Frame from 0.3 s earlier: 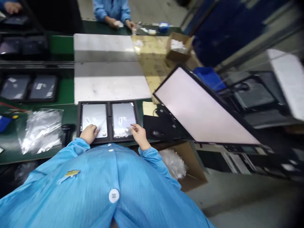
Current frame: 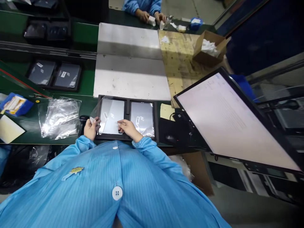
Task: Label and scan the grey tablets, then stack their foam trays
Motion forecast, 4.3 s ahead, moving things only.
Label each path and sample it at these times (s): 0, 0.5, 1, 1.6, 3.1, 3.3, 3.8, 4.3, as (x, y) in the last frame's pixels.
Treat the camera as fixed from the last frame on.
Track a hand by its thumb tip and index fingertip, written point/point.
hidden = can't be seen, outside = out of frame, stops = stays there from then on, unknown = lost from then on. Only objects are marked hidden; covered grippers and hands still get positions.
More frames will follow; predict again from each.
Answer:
clear plastic film: (105, 115) (86, 110) (63, 113) (64, 114) (59, 120) stops
left hand: (97, 119)/(97, 120) (76, 115)/(78, 113) (68, 131)/(66, 128) (72, 130)/(69, 125) (114, 120)/(117, 117) (113, 120)/(116, 118) (119, 124)/(123, 120) (144, 134)/(145, 130)
right hand: (116, 124)/(117, 123) (107, 118)/(108, 119) (108, 118)/(108, 119) (107, 117)/(108, 119) (115, 120)/(114, 121) (114, 118)/(112, 119) (141, 126)/(140, 129) (150, 140)/(149, 140)

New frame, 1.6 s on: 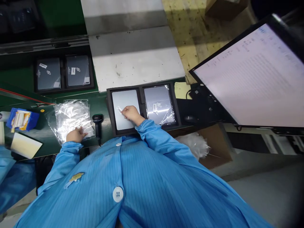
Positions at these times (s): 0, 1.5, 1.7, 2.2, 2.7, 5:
clear plastic film: (73, 119) (70, 127) (70, 127) (70, 127) (70, 127) hidden
clear plastic film: (160, 106) (160, 106) (160, 106) (160, 106) (159, 109) (72, 129)
left hand: (86, 133)/(81, 128) (132, 114)/(133, 111) (131, 115)/(133, 111) (135, 117)/(139, 111) (165, 122)/(165, 117) (84, 136)/(84, 132)
right hand: (120, 112)/(122, 114) (131, 113)/(130, 115) (128, 112)/(126, 114) (162, 115)/(161, 118) (171, 126)/(170, 127) (155, 110)/(159, 111)

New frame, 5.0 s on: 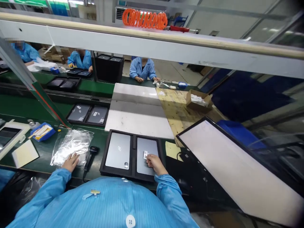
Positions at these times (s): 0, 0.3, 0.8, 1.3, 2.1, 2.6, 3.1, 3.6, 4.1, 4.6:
black foam tray: (133, 155) (133, 155) (133, 155) (133, 155) (133, 155) (133, 155) (133, 155) (134, 157) (134, 153) (135, 119)
grey tablet: (119, 151) (119, 151) (119, 151) (119, 151) (119, 151) (119, 151) (119, 151) (119, 151) (120, 148) (126, 117)
grey tablet: (147, 156) (147, 156) (147, 156) (147, 156) (147, 156) (149, 152) (148, 148) (150, 158) (149, 152) (144, 120)
clear plastic film: (74, 147) (75, 143) (78, 141) (76, 145) stops
white barcode label: (145, 155) (146, 152) (146, 152) (146, 152) (183, 161) (172, 159) (150, 153) hidden hidden hidden
left hand: (78, 158)/(79, 155) (82, 156)/(80, 151) (93, 139)/(91, 139) (134, 144)/(130, 144) (159, 163)/(160, 164) (161, 165)/(158, 165) (152, 158)/(153, 158) (134, 159)/(134, 151) (106, 154)/(102, 155) (117, 123)/(115, 124)
right hand: (145, 157)/(147, 159) (146, 155)/(148, 156) (145, 154)/(147, 155) (145, 155)/(147, 155) (185, 163)/(186, 167) (174, 163)/(176, 165) (153, 156)/(154, 157) (161, 173)/(162, 167) (164, 166)/(164, 161) (152, 128)/(154, 127)

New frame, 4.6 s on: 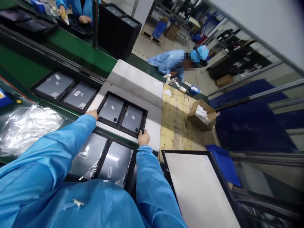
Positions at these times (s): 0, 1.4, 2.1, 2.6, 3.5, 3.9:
black foam tray: (67, 91) (62, 72) (102, 163) (105, 161) stops
grey tablet: (55, 85) (44, 65) (85, 157) (88, 153) (90, 148) (90, 148)
grey tablet: (80, 96) (77, 78) (120, 175) (119, 170) (121, 164) (121, 164)
black barcode scanner: (54, 147) (54, 147) (54, 147) (54, 147) (57, 142) (75, 140)
clear plastic film: (55, 85) (44, 65) (85, 158) (88, 155) (89, 149) (89, 149)
clear plastic film: (80, 96) (77, 78) (120, 176) (118, 170) (120, 165) (120, 165)
white barcode label: (57, 77) hidden (89, 141) (89, 139) stops
white barcode label: (77, 93) (76, 75) (116, 164) (115, 159) stops
left hand: (99, 114)/(95, 114) (60, 86)/(64, 85) (105, 192)/(102, 188) unknown
right hand: (138, 131)/(141, 130) (125, 184)/(123, 178) (132, 172)/(133, 166) (132, 172)/(131, 165) (134, 168)/(134, 168) (136, 170)/(134, 170)

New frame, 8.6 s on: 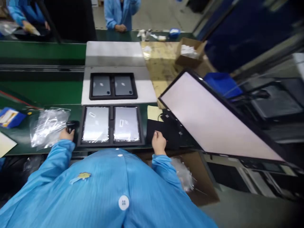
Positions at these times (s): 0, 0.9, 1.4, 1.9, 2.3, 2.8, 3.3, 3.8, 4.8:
grey tablet: (96, 124) (96, 124) (96, 124) (96, 124) (96, 124) (96, 124) (96, 124) (95, 116) (96, 120)
clear plastic film: (96, 125) (86, 122) (74, 118) (27, 109) (53, 122) stops
white barcode label: (92, 115) (89, 115) (97, 117) (97, 124) (99, 124) (99, 123) (112, 123) (105, 122) hidden
left hand: (74, 127)/(69, 126) (77, 127)/(78, 130) (69, 125)/(70, 128) (18, 111)/(22, 110) (65, 131)/(64, 132) (65, 130)/(61, 124) (98, 133)/(101, 131) (97, 125)/(101, 125) (132, 132)/(130, 131)
right hand: (147, 132)/(150, 130) (98, 124)/(99, 124) (95, 118)/(98, 117) (99, 121)/(96, 122) (100, 124)/(102, 118) (99, 125)/(99, 121) (112, 124)/(112, 121) (105, 124)/(105, 121) (147, 129)/(144, 127)

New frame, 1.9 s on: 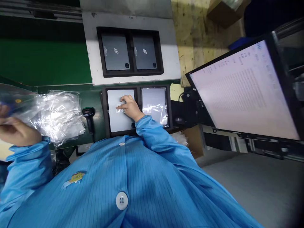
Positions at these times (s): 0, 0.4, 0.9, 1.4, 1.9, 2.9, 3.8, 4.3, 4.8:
grey tablet: (122, 110) (122, 110) (122, 110) (122, 110) (122, 103) (124, 108) stops
clear plastic film: (19, 104) (59, 114) (58, 113) (58, 113) (58, 113) (58, 113) hidden hidden hidden
clear plastic film: (155, 109) (155, 109) (155, 109) (155, 109) (155, 109) (157, 106) hidden hidden (70, 123)
white barcode label: (118, 110) (121, 111) (121, 109) (138, 108) (128, 108) hidden hidden hidden hidden
white barcode label: (150, 107) (150, 107) (150, 107) (150, 107) (150, 107) (150, 107) (151, 106) (151, 106) (161, 105)
left hand: (9, 113)/(8, 106) (77, 123)/(75, 123) (77, 121)/(68, 114) (127, 123)/(128, 119) (130, 116)/(132, 114) (161, 116)/(157, 115) unknown
right hand: (120, 106)/(116, 108) (123, 110)/(123, 102) (121, 112)/(120, 106) (139, 110)/(138, 106) (130, 110)/(129, 106) (182, 113)/(178, 111) (149, 110)/(151, 111) (149, 108)/(152, 110) (158, 106)/(160, 111)

